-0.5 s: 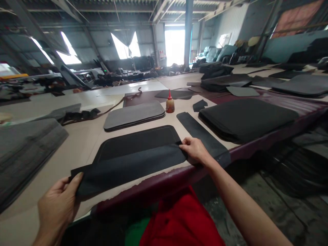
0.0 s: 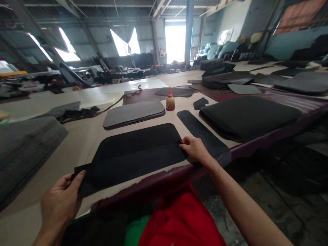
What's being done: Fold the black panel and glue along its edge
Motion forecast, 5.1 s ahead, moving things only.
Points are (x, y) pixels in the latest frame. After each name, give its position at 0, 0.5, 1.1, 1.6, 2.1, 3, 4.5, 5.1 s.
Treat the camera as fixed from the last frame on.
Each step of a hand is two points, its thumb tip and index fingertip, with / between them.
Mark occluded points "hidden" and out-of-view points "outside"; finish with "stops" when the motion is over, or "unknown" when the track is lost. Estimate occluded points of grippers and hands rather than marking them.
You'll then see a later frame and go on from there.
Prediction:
long black fabric strip: (135, 166) (136, 165) (136, 164) (143, 165) (145, 164) (137, 164) (131, 169) (131, 169)
left hand: (85, 173)/(81, 176) (85, 172)/(82, 175) (69, 168)/(71, 171) (85, 172)/(86, 177) (87, 173)/(88, 177) (128, 175)/(126, 159) unknown
right hand: (181, 145)/(183, 146) (181, 146)/(183, 139) (181, 147)/(183, 149) (183, 146)/(185, 147) (183, 146)/(186, 147) (160, 158)/(160, 149) (168, 108)/(174, 103) unknown

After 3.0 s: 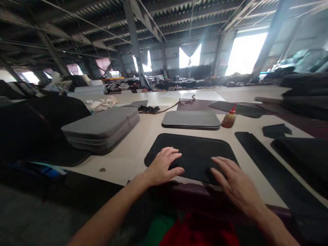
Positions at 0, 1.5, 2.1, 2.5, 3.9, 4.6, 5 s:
long black fabric strip: (192, 166) (185, 168) stops
glue bottle with red nozzle: (230, 119) (230, 119) hidden hidden (159, 156) (156, 153) (157, 153)
right hand: (215, 172)/(213, 163) (227, 124)/(236, 120) unknown

